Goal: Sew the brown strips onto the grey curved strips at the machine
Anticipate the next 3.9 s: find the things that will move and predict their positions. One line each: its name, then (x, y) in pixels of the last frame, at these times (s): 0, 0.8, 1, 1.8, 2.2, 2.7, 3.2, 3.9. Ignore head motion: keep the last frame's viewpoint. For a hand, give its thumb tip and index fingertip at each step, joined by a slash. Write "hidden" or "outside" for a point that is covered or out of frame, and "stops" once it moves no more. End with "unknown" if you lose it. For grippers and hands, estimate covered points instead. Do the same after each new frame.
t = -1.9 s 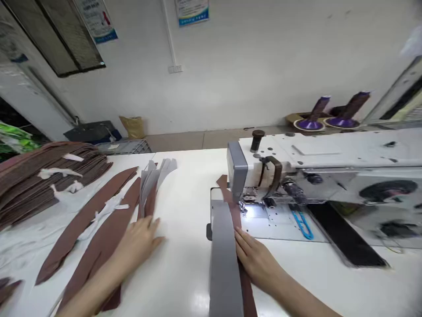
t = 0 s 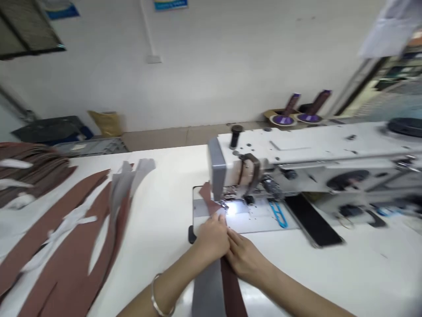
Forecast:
brown strip with flared end: (231, 286) (233, 285) (233, 284) (232, 287) (232, 289) (230, 278) (228, 264) (226, 259)
narrow grey curved strip: (208, 286) (211, 279) (211, 279) (209, 282) (210, 282) (211, 275) (211, 267) (212, 261)
left hand: (224, 235)/(225, 218) (222, 224)/(226, 215) (222, 224)/(227, 219) (219, 232)/(222, 218) (221, 234)/(227, 223) (221, 229)/(226, 225) (223, 224)/(228, 233) (223, 222)/(227, 226)
right hand: (228, 250)/(217, 240) (227, 247)/(223, 238) (228, 246)/(223, 237) (228, 247)/(224, 238) (229, 254)/(224, 246) (228, 247)/(223, 238) (228, 242)/(224, 236) (226, 241)/(223, 238)

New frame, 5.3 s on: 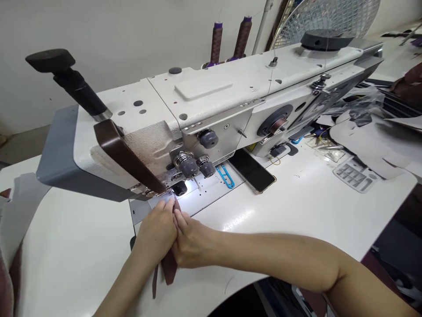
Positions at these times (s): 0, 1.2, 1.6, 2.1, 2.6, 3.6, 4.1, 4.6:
brown strip with flared end: (176, 208) (176, 200) (177, 207) hidden hidden (24, 168) (15, 172) (65, 201)
narrow grey curved strip: (162, 203) (166, 196) (167, 198) (169, 198) (172, 198) (116, 167) (111, 169) (153, 252)
left hand: (167, 215)/(175, 207) (168, 209)/(175, 206) (169, 215)/(175, 213) (167, 207)/(173, 199) (162, 200)/(169, 198) (163, 200)/(173, 199) (156, 201)/(167, 195) outside
right hand: (169, 246)/(171, 231) (178, 230)/(171, 222) (179, 236)/(174, 229) (178, 219)/(171, 210) (181, 219)/(171, 206) (187, 216)/(171, 208) (179, 228)/(168, 221) (170, 263)/(159, 254)

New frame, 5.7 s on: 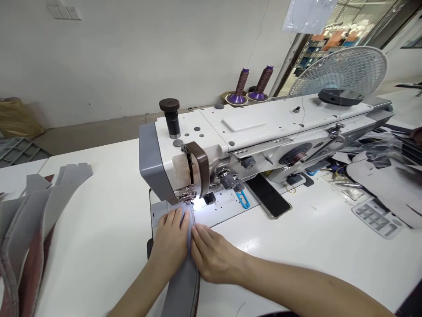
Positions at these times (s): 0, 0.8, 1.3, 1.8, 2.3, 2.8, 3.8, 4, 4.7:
brown strip with flared end: (197, 286) (198, 291) (201, 291) (200, 282) (202, 270) (201, 266) (190, 256) (195, 254) (143, 161)
narrow grey curved strip: (183, 282) (183, 284) (187, 283) (188, 274) (190, 266) (191, 260) (184, 242) (188, 236) (187, 239)
right hand: (198, 252)/(192, 243) (196, 251)/(191, 240) (196, 252)/(191, 241) (197, 244)/(193, 238) (196, 233)/(191, 225) (195, 230)/(190, 226) (195, 233)/(188, 225) (195, 231)/(189, 223) (201, 237)/(184, 229)

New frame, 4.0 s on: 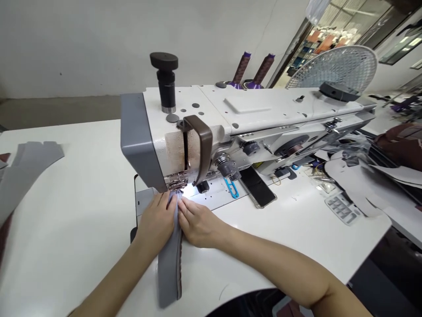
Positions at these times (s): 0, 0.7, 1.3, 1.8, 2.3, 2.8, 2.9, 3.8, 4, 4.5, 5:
brown strip with flared end: (181, 242) (126, 143) (121, 144) (61, 187) (89, 242) (118, 298) (129, 278) outside outside outside (132, 265)
narrow grey curved strip: (174, 225) (173, 228) (171, 226) (167, 261) outside outside outside outside outside outside outside
left hand: (169, 207)/(174, 196) (175, 213)/(177, 199) (174, 216)/(175, 200) (148, 266)/(171, 253) unknown
right hand: (183, 219)/(176, 211) (188, 225)/(171, 218) (185, 226)/(172, 219) (192, 265)/(174, 256) (176, 270)/(178, 262) outside outside (163, 284)/(162, 278) (161, 277)/(164, 273) (153, 268)/(149, 256) (152, 258)/(147, 246)

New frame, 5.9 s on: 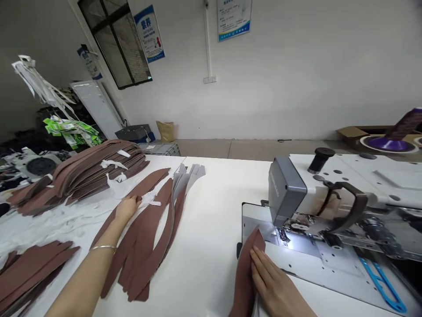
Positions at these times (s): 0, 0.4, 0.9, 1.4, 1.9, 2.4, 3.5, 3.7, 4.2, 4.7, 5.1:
brown strip with flared end: (244, 286) (244, 285) (232, 307) outside outside outside outside outside outside outside outside
narrow grey curved strip: (258, 308) (258, 306) outside outside outside outside outside outside outside outside outside
wide grey and brown curved piece: (124, 204) (121, 199) (183, 235) (208, 268) (197, 258) (196, 258) (274, 253) (272, 247) (273, 241) (279, 255) (300, 265)
left hand: (141, 199)/(139, 199) (125, 192)/(127, 189) (159, 217)/(164, 218) (256, 313)/(260, 272) (254, 261)/(253, 250) (256, 262)/(257, 257) (275, 249)/(277, 243) (276, 245)/(277, 244) (279, 243)/(278, 243) (271, 247)/(276, 246) (280, 253)/(280, 254)
right hand: (261, 278)/(248, 267) (261, 278)/(248, 266) (255, 276)/(251, 267) (264, 287)/(252, 286) (260, 283)/(245, 268) (265, 284)/(252, 269) (293, 280)/(285, 268) (294, 271)/(285, 262) (296, 270)/(287, 262) (300, 288)/(303, 295) (296, 286)/(292, 279)

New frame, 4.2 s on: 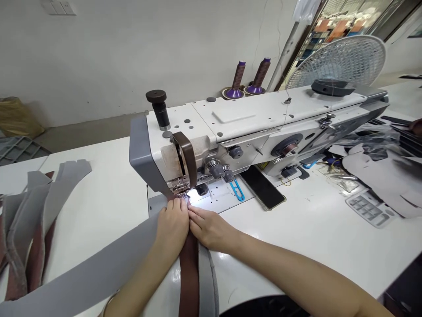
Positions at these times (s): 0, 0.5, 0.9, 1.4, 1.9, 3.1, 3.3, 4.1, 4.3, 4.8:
brown strip with flared end: (189, 282) (192, 286) (187, 284) (179, 282) (177, 279) (177, 271) (178, 270) (186, 260) (187, 257) (191, 255)
narrow grey curved strip: (207, 284) (212, 289) (206, 287) (197, 287) (194, 285) (188, 290) (187, 291) hidden hidden hidden
wide grey and brown curved piece: (102, 269) (107, 277) (132, 269) (139, 265) (149, 252) (160, 247) (160, 245) (168, 211) (169, 208) (169, 206)
left hand: (181, 208)/(183, 206) (174, 217)/(182, 211) (182, 217)/(186, 215) (182, 217)/(186, 212) (182, 221)/(187, 216) (182, 222)/(187, 218) (182, 222)/(188, 215) (181, 221)/(188, 206) stops
right hand: (192, 225)/(188, 220) (196, 237)/(200, 238) (194, 238)/(193, 233) (191, 234)/(189, 227) (191, 235)/(188, 227) (190, 235)/(186, 228) (190, 234)/(186, 227) (191, 233)/(189, 229) stops

